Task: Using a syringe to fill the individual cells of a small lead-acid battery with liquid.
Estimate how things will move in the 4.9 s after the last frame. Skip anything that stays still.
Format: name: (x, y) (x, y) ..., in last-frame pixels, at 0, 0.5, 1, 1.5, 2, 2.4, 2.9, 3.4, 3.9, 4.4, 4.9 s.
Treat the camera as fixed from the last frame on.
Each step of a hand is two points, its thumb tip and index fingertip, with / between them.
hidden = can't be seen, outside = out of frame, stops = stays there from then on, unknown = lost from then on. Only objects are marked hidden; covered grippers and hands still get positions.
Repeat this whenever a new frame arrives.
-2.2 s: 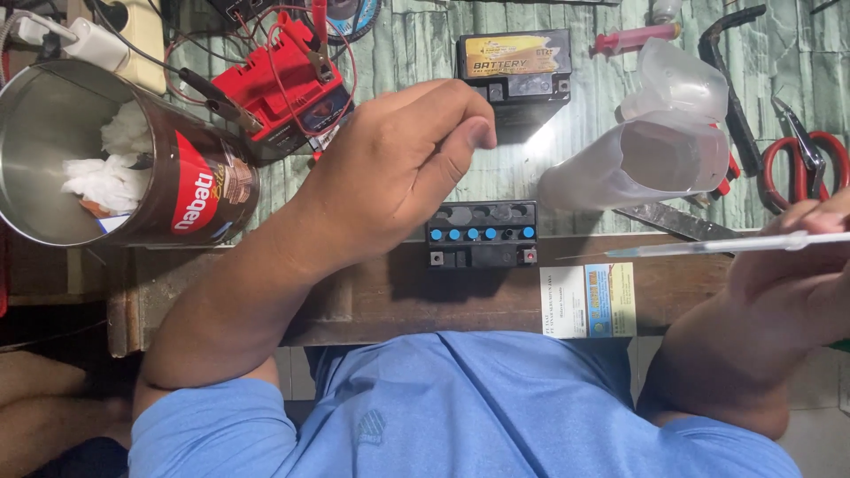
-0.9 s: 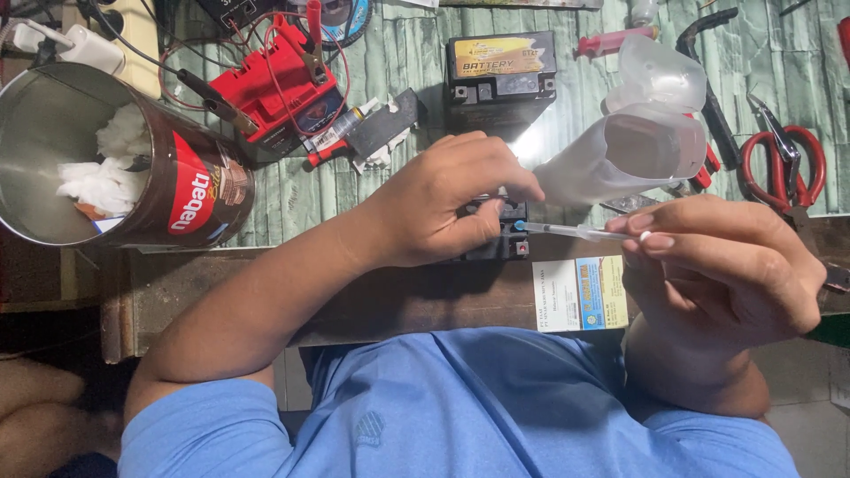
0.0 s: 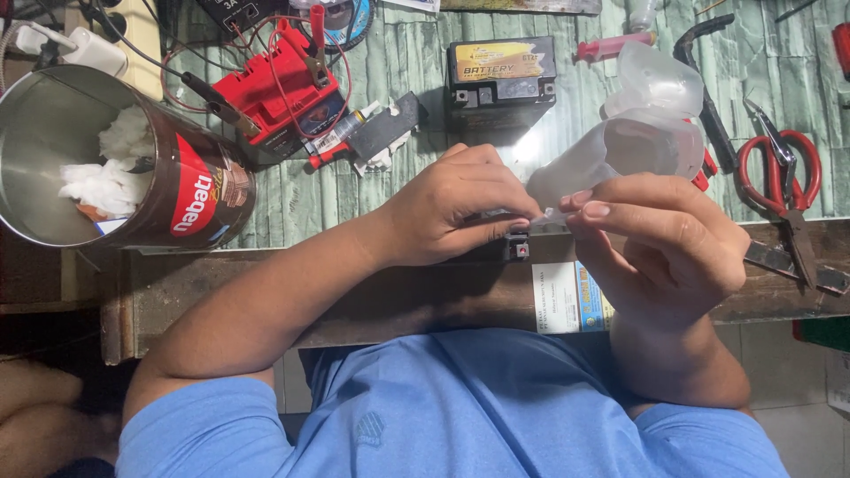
thin clear syringe with white plunger: (552, 216) (549, 217) (547, 215) (579, 202) (685, 78) (635, 79) (633, 84) (635, 87) (638, 92) stops
left hand: (525, 227)/(538, 222) (523, 224)/(534, 219) (521, 224)/(533, 218) (533, 220)/(569, 201) (686, 107)/(706, 66) (634, 100)/(650, 69) (631, 107)/(640, 87) (635, 109)/(633, 97) (637, 111)/(632, 100) (640, 116)/(631, 103) (641, 119)/(628, 109)
right hand: (568, 207)/(592, 208) (558, 218)/(575, 217) (548, 228)/(572, 217) (596, 192)/(622, 205) (694, 48)/(727, 59) (620, 64)/(643, 68) (620, 50)/(659, 52) (622, 37)/(669, 52) (624, 36)/(675, 57) (631, 36)/(678, 63) (637, 37)/(680, 64)

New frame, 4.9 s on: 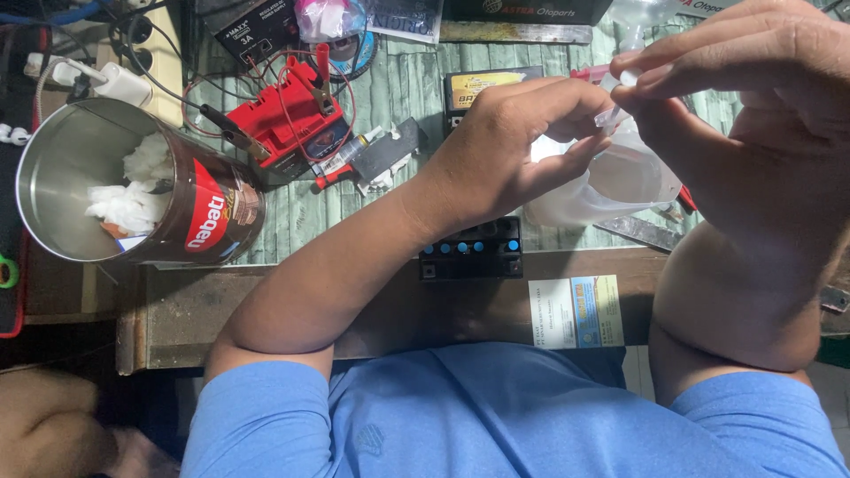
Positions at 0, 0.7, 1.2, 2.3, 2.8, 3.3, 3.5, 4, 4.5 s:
thin clear syringe with white plunger: (610, 117) (665, 180) (690, 237) (527, 229) (517, 226) (514, 230) (512, 231) (513, 229) (542, 220)
left hand: (612, 140)/(604, 131) (640, 181)/(653, 156) (612, 210)/(618, 210) (510, 232)/(513, 240) (494, 227)/(501, 232) (498, 227)/(493, 229) (494, 226)/(495, 229) (500, 225)/(501, 229) (518, 217)/(530, 226)
right hand: (607, 67)/(644, 91) (685, 199)/(720, 210) (806, 213)/(725, 204) (551, 231)/(554, 228) (546, 232)/(543, 230) (539, 236)/(531, 220) (542, 244)/(521, 227) (540, 230)/(521, 227) (567, 232)/(551, 222)

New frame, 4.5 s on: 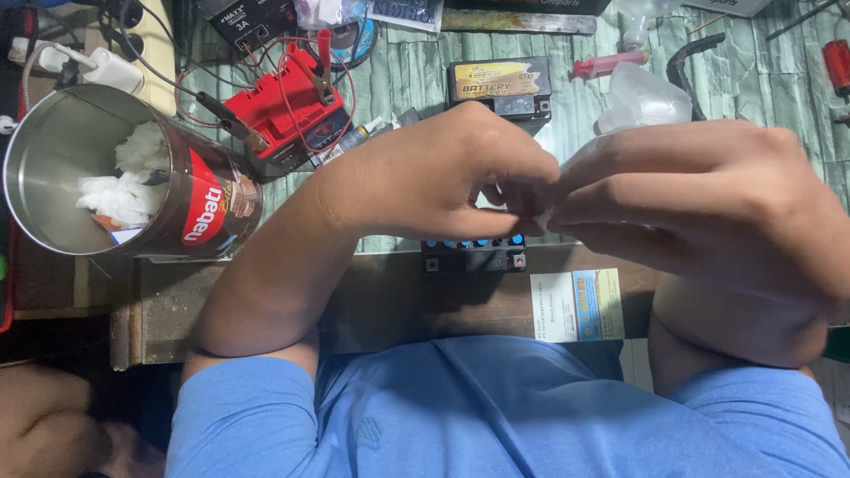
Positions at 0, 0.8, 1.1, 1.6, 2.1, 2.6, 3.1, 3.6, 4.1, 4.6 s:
thin clear syringe with white plunger: (545, 218) (609, 149) (606, 143) (610, 141) (612, 144) (616, 146) (617, 153) (628, 184) (691, 239) (555, 222)
left hand: (520, 214)/(533, 224) (599, 157)/(623, 128) (598, 153)/(614, 129) (609, 154)/(613, 137) (609, 159)/(608, 148) (610, 157)/(601, 155) (609, 164)/(607, 159) (617, 174)/(625, 164) (607, 209)/(628, 200) (526, 237)/(522, 232)
right hand: (570, 230)/(553, 219) (615, 163)/(621, 142) (607, 142)/(621, 130) (609, 134)/(644, 119) (613, 124)/(657, 125) (619, 126)/(654, 138) (625, 142)/(655, 144) (662, 245)/(646, 215) (744, 300)/(796, 311) (598, 237)/(592, 201)

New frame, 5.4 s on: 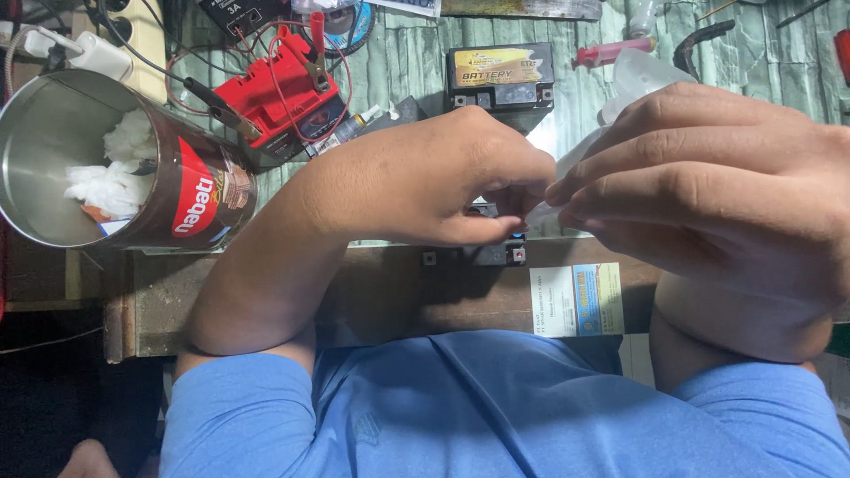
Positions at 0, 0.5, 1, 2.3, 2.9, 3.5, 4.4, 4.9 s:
thin clear syringe with white plunger: (541, 212) (539, 220) (535, 215) (524, 210) (523, 211) (573, 203) (616, 130) (636, 105)
left hand: (516, 224)/(517, 222) (524, 230)/(528, 230) (518, 221)/(510, 219) (516, 213)/(509, 212) (509, 214)/(514, 216) (553, 203)/(565, 202) (615, 147)/(626, 109) (619, 132)/(632, 103)
right hand: (578, 227)/(570, 206) (557, 229)/(560, 217) (573, 226)/(562, 214) (554, 239)/(540, 210) (542, 257)/(538, 213) (595, 223)/(584, 191) (611, 134)/(613, 127) (621, 78)/(659, 77)

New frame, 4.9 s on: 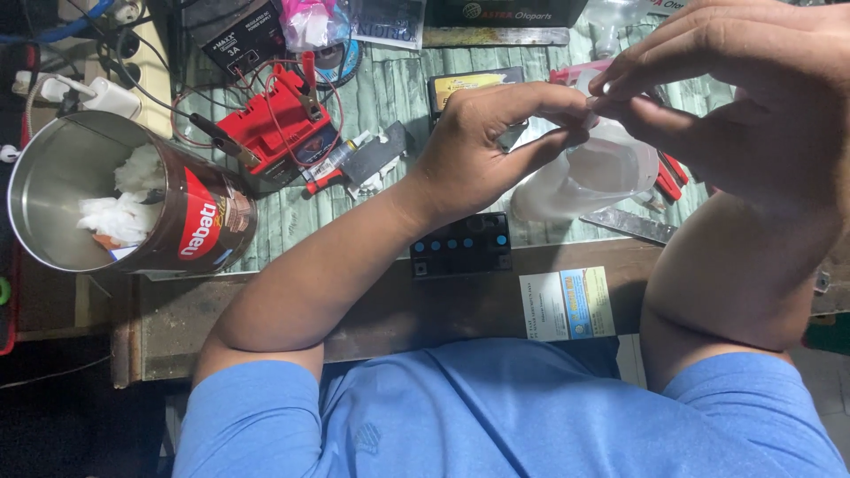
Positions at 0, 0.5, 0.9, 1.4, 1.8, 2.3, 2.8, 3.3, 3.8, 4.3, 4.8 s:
thin clear syringe with white plunger: (590, 113) (588, 113) (589, 111) (590, 111) (590, 110) (592, 110) (591, 111) (549, 155) (586, 186) (523, 205) (514, 209)
left hand: (580, 138)/(587, 112) (578, 143)/(587, 115) (578, 141)/(587, 116) (580, 141)/(589, 122) (580, 139)/(583, 127) (584, 140)/(583, 132) (581, 142)/(582, 130) (579, 151)/(578, 139) (566, 186)/(562, 181) (496, 219)/(507, 217) (497, 224)/(496, 224)
right hand: (573, 90)/(604, 87) (586, 103)/(611, 95) (578, 94)/(607, 88) (571, 81)/(609, 74) (569, 61)/(620, 58) (576, 39)/(620, 57) (571, 44)/(622, 57) (567, 184)/(555, 158) (597, 214)/(635, 188) (540, 201)/(548, 175) (536, 200)/(532, 197)

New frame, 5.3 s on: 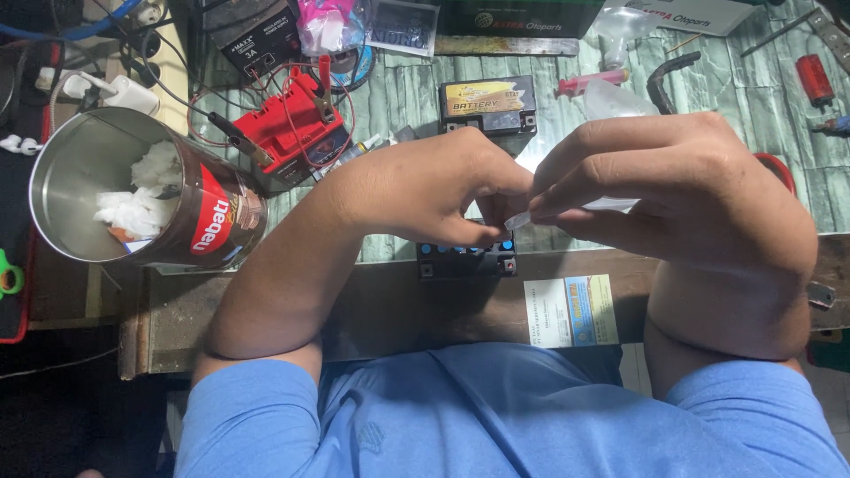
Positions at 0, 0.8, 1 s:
right hand: (542, 223)/(542, 218) (535, 238)/(530, 219) (533, 240)/(527, 222)

